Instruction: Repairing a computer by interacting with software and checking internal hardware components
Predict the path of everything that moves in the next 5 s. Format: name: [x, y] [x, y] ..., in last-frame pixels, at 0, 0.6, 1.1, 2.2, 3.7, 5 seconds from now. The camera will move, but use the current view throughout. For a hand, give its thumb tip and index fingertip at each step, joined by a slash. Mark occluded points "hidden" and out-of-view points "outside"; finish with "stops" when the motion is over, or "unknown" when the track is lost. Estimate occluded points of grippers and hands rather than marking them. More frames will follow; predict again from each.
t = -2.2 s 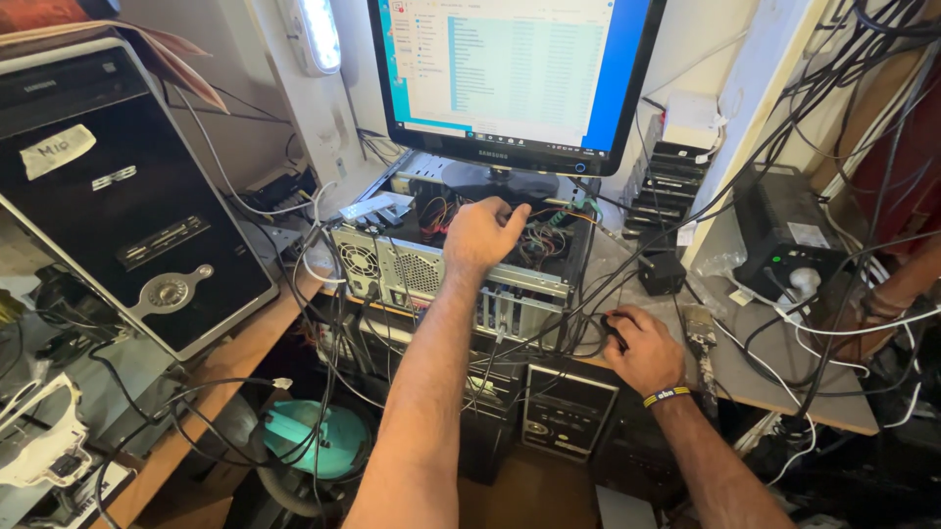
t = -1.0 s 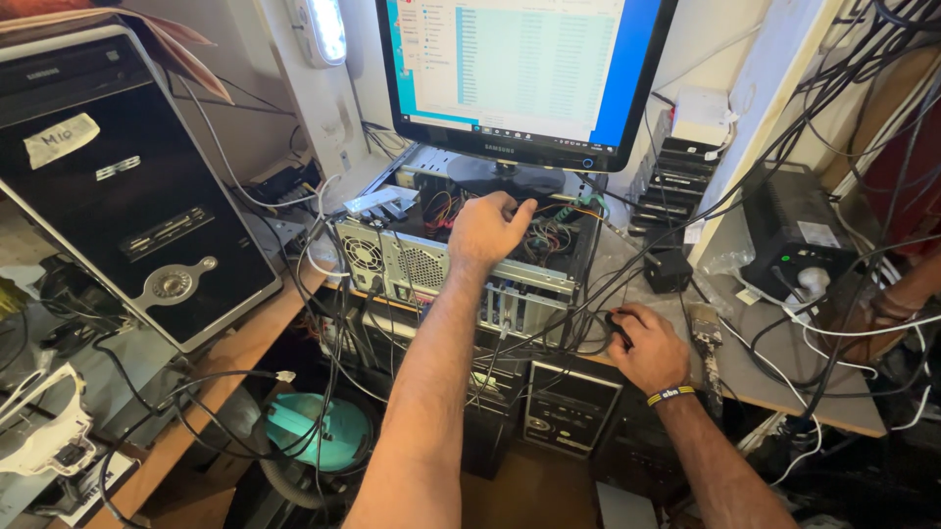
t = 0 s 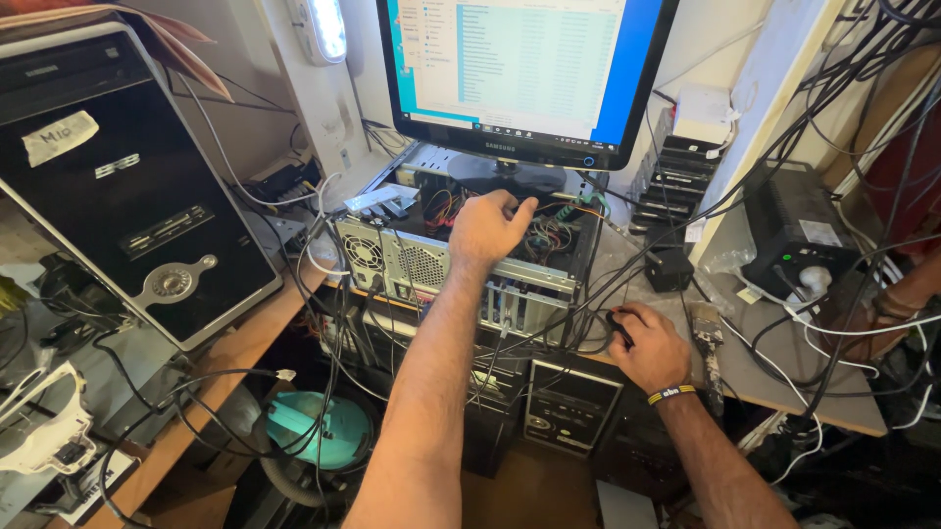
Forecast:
right hand: [617, 333]/[614, 314] [617, 333]/[615, 315] [616, 333]/[615, 314] [617, 333]/[615, 315] [618, 326]/[620, 308] [605, 323]/[615, 294]

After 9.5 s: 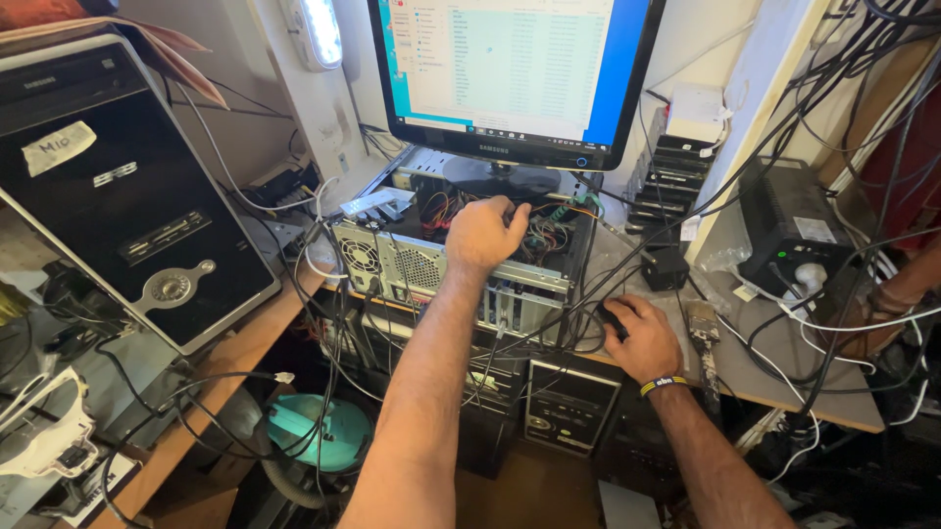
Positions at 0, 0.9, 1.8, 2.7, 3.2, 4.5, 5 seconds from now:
black computer mouse: [613, 319] [591, 323] [594, 307] [628, 310] [596, 305] stops
left hand: [525, 211]/[511, 216] [506, 211]/[484, 233] [480, 188]/[481, 217] [538, 193]/[523, 203] [507, 193]/[493, 204] stops
right hand: [606, 325]/[605, 300] [577, 337]/[578, 307] [584, 316]/[584, 290] [617, 315]/[619, 292] [588, 311]/[587, 290] stops

